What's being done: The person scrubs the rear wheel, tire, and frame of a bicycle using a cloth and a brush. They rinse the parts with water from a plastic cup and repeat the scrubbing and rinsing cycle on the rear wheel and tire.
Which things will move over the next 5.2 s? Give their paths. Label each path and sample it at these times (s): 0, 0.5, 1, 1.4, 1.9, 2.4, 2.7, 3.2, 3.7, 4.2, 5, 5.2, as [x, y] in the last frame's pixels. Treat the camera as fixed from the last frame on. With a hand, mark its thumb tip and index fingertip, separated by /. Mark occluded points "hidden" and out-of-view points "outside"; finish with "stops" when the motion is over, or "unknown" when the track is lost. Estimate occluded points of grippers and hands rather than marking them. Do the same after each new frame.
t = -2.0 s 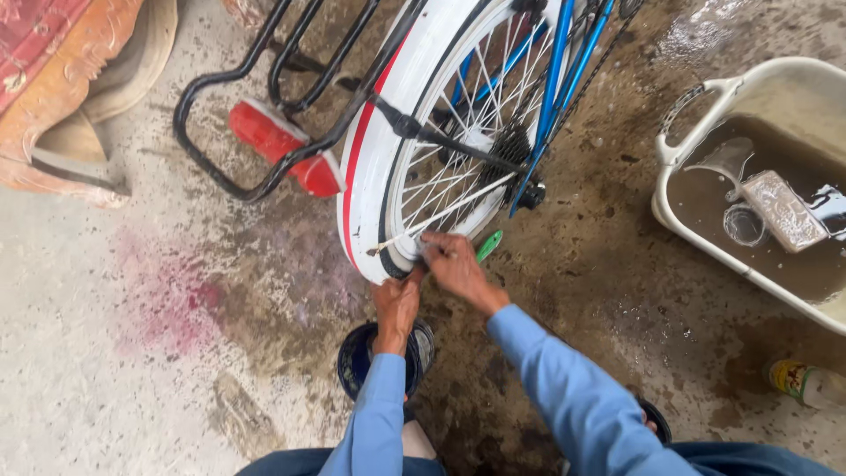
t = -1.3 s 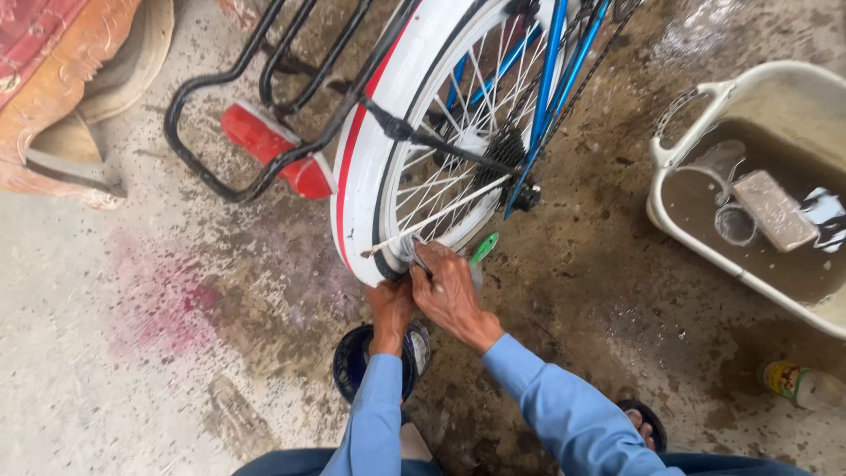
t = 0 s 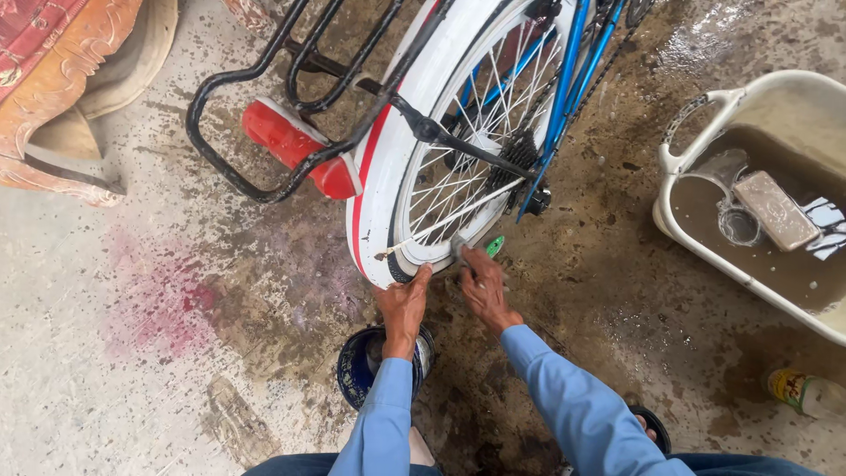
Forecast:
small grey scrubbing cloth: [459, 247] [463, 244] [467, 235] [465, 234] [475, 226] [483, 223] [481, 217] [478, 223] [478, 225] [432, 247] [448, 234] [446, 258]
left hand: [429, 267]/[408, 254] [428, 267]/[410, 255] [438, 255]/[421, 242] [438, 256]/[421, 243] [438, 258]/[424, 247] [438, 259]/[427, 251] [438, 261]/[426, 251] [445, 283]/[431, 278] [360, 170]/[311, 153] [358, 136]/[312, 140] [357, 131]/[310, 140] [354, 128]/[309, 139]
right hand: [468, 266]/[465, 248] [462, 255]/[461, 239] [467, 240]/[467, 228] [466, 246]/[464, 225] [480, 240]/[476, 224] [489, 234]/[488, 218] [483, 225]/[482, 215] [479, 232]/[480, 215] [480, 234]/[478, 217] [437, 262]/[436, 243] [448, 244]/[446, 233] [448, 271]/[448, 246]

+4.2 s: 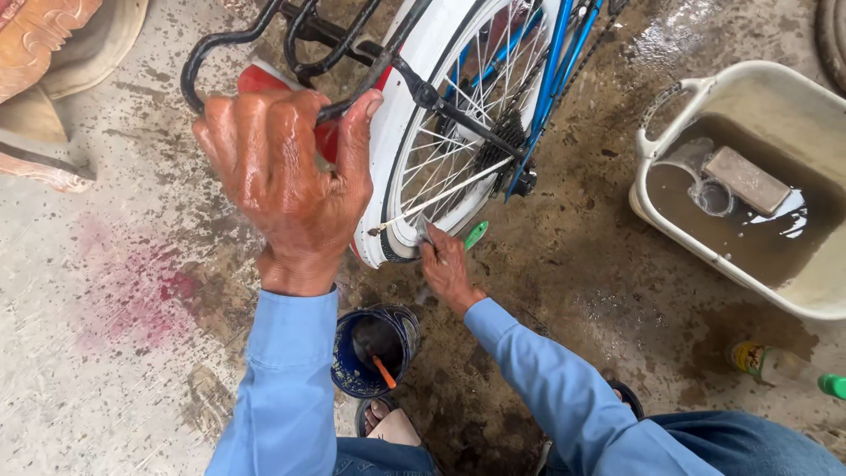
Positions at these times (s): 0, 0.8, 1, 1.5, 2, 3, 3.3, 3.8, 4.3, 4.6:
small grey scrubbing cloth: [424, 231] [440, 219] [439, 243] [431, 242] [452, 230] [451, 226] [439, 238] [451, 229] [460, 219] [459, 225]
right hand: [429, 247]/[428, 228] [440, 228]/[438, 218] [440, 255]/[440, 230] [435, 251]/[433, 240] [455, 238]/[451, 223] [452, 238]/[449, 216] [441, 255]/[442, 229] [455, 236]/[453, 229] [463, 229]/[460, 213] [462, 241]/[459, 219]

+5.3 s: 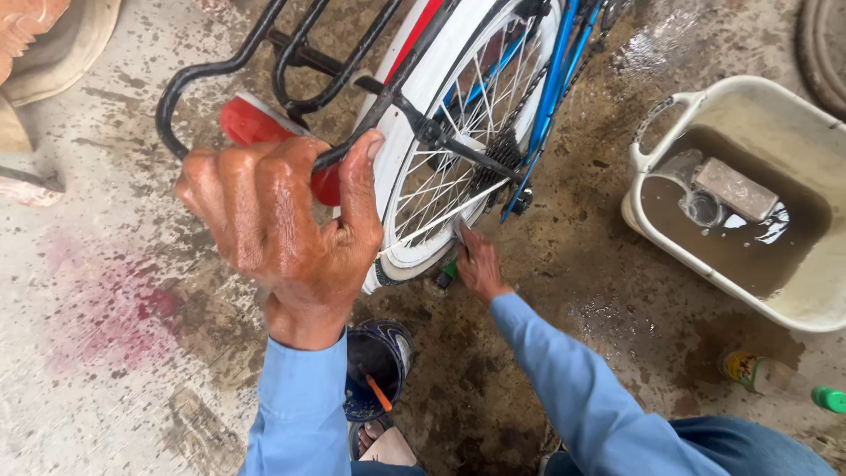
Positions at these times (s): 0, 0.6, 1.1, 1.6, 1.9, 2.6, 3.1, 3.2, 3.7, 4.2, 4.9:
small grey scrubbing cloth: [460, 230] [468, 216] [420, 251] [432, 256] [430, 250] [436, 233] [441, 246] [444, 252] [448, 239] [453, 225] [422, 265]
right hand: [460, 246]/[458, 221] [469, 227]/[466, 210] [421, 265]/[419, 247] [437, 273]/[432, 249] [430, 256]/[430, 249] [437, 239]/[436, 233] [447, 270]/[445, 246] [446, 268]/[449, 242] [447, 257]/[447, 232] [456, 234]/[455, 224] [427, 283]/[426, 257]

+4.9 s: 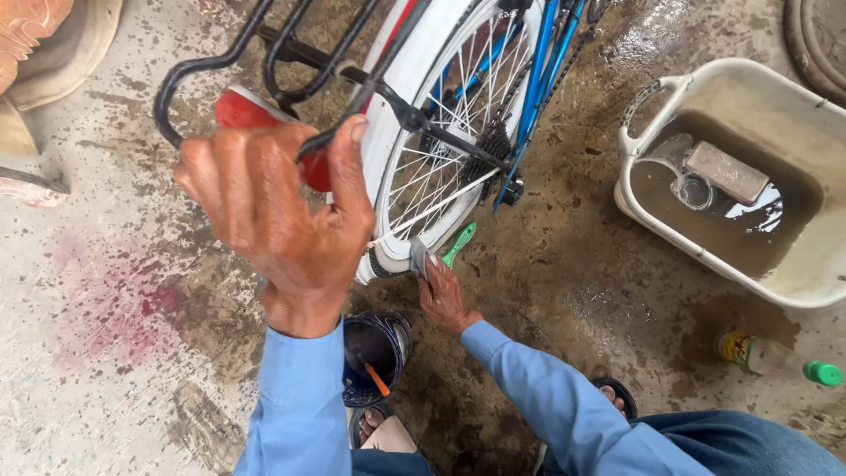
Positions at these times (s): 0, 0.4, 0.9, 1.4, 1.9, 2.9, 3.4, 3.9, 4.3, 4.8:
small grey scrubbing cloth: [419, 258] [430, 242] [431, 261] [434, 245] [438, 237] [447, 229] [423, 263] [424, 252] [437, 248] [439, 248]
right hand: [425, 276]/[423, 250] [432, 255]/[430, 239] [436, 279]/[435, 256] [437, 265]/[436, 238] [440, 240]/[440, 234] [446, 239]/[444, 226] [425, 282]/[422, 253] [426, 263]/[423, 239] [437, 266]/[440, 245] [445, 268]/[445, 248]

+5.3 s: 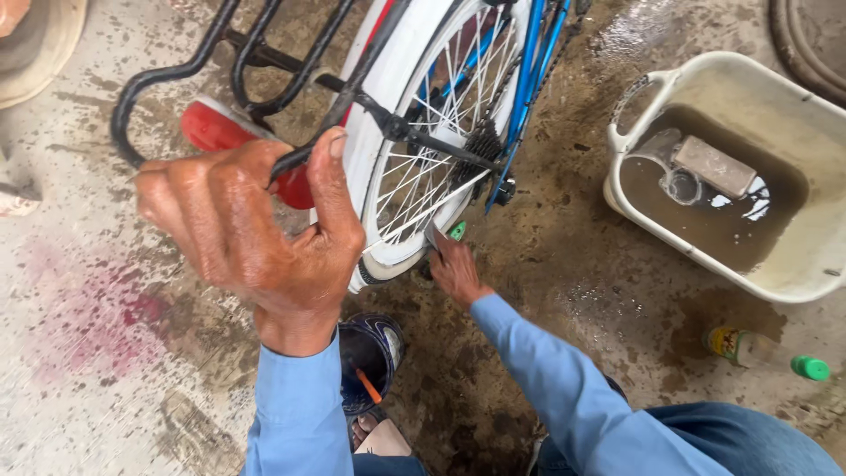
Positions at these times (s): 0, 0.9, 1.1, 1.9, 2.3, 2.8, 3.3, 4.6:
small grey scrubbing cloth: [434, 237] [444, 237] [447, 239] [453, 224] [448, 213] [420, 247] [418, 234] [432, 253]
right hand: [434, 248]/[433, 223] [445, 254]/[447, 238] [449, 253]/[451, 235] [450, 242]/[450, 238] [448, 221]/[447, 204] [420, 261]/[421, 243] [415, 241]/[422, 225] [434, 264]/[431, 256]

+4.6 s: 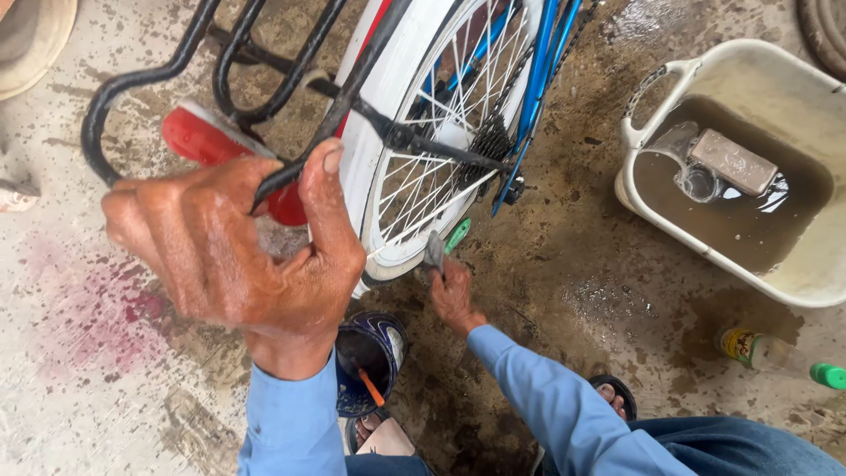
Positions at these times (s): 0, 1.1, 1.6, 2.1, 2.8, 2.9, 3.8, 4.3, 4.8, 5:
small grey scrubbing cloth: [434, 253] [447, 233] [449, 229] [449, 225] [428, 253] [427, 249] [429, 230] [440, 238] stops
left hand: [325, 149]/[263, 164] [319, 148]/[256, 166] [322, 157]/[263, 171] [317, 153]/[258, 173] [315, 152]/[250, 173] [312, 151]/[248, 171] [315, 161]/[252, 179] [330, 156]/[264, 179] [331, 162]/[263, 187] [333, 164]/[266, 189]
right hand: [436, 264]/[433, 256] [441, 253]/[446, 249] [445, 246]/[447, 235] [445, 232]/[451, 234] [430, 273]/[425, 251] [430, 265]/[426, 239] [428, 244]/[434, 239] [436, 255]/[441, 236] [443, 259]/[446, 238] [444, 256]/[445, 232]

